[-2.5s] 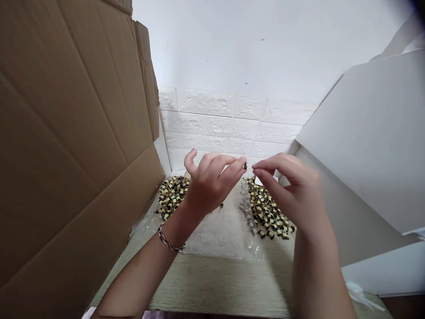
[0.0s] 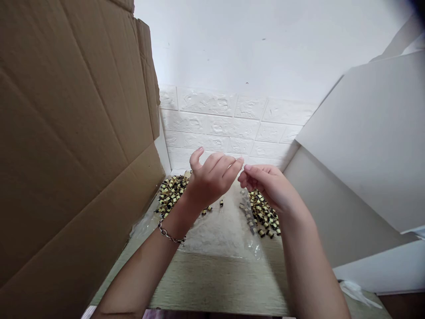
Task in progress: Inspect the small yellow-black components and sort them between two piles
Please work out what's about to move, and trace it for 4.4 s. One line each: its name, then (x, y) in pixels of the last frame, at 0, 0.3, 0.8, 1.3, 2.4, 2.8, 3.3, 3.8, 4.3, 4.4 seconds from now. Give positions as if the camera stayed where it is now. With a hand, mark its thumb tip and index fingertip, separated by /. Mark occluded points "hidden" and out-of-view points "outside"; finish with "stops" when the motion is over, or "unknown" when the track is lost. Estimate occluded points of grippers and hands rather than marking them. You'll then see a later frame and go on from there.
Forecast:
small yellow-black component: hidden hidden (238, 164) (235, 163) (238, 161) (238, 164) (241, 170) (241, 174) stops
left hand: (237, 168)/(241, 162) (238, 168)/(241, 163) (235, 166)/(236, 161) (237, 165)/(234, 160) (240, 161)/(243, 161) (239, 164)/(243, 165) (241, 168)/(247, 175) (242, 172)/(248, 177) (240, 174)/(244, 179) (240, 173)/(243, 179)
right hand: (244, 166)/(239, 181) (241, 169)/(237, 184) (237, 170)/(238, 188) (245, 172)/(248, 186) (245, 166)/(243, 180) (245, 169)/(252, 183) (250, 172)/(260, 185) (251, 172)/(259, 184) (247, 173)/(252, 185) (246, 174)/(252, 185)

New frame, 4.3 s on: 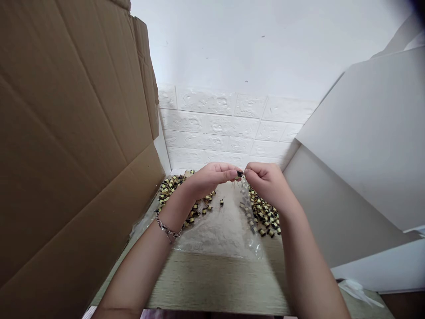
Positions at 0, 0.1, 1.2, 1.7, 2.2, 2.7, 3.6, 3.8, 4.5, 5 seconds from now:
small yellow-black component: (239, 175) (239, 175) (234, 166) (234, 167) (234, 167) (236, 167) (235, 165) (238, 164) (241, 166) (242, 165)
left hand: (240, 173)/(243, 178) (239, 172)/(243, 178) (233, 163)/(242, 165) (235, 164)/(241, 168) (237, 166)/(239, 174) (236, 164)/(241, 171) (233, 159)/(239, 168) (234, 160)/(243, 168) (240, 164)/(246, 163) (244, 166)/(250, 167)
right hand: (246, 172)/(252, 184) (246, 173)/(252, 184) (242, 167)/(236, 167) (241, 168)/(235, 165) (240, 169)/(235, 169) (242, 168)/(238, 166) (246, 165)/(241, 165) (249, 164)/(244, 166) stops

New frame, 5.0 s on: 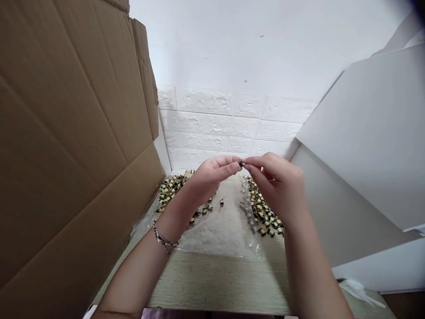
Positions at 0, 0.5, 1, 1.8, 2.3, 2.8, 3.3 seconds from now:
left hand: (243, 165)/(249, 166) (242, 165)/(248, 165) (244, 165)/(251, 165) (241, 162)/(246, 167) (240, 162)/(244, 171) (234, 159)/(242, 168) (235, 158)/(240, 170)

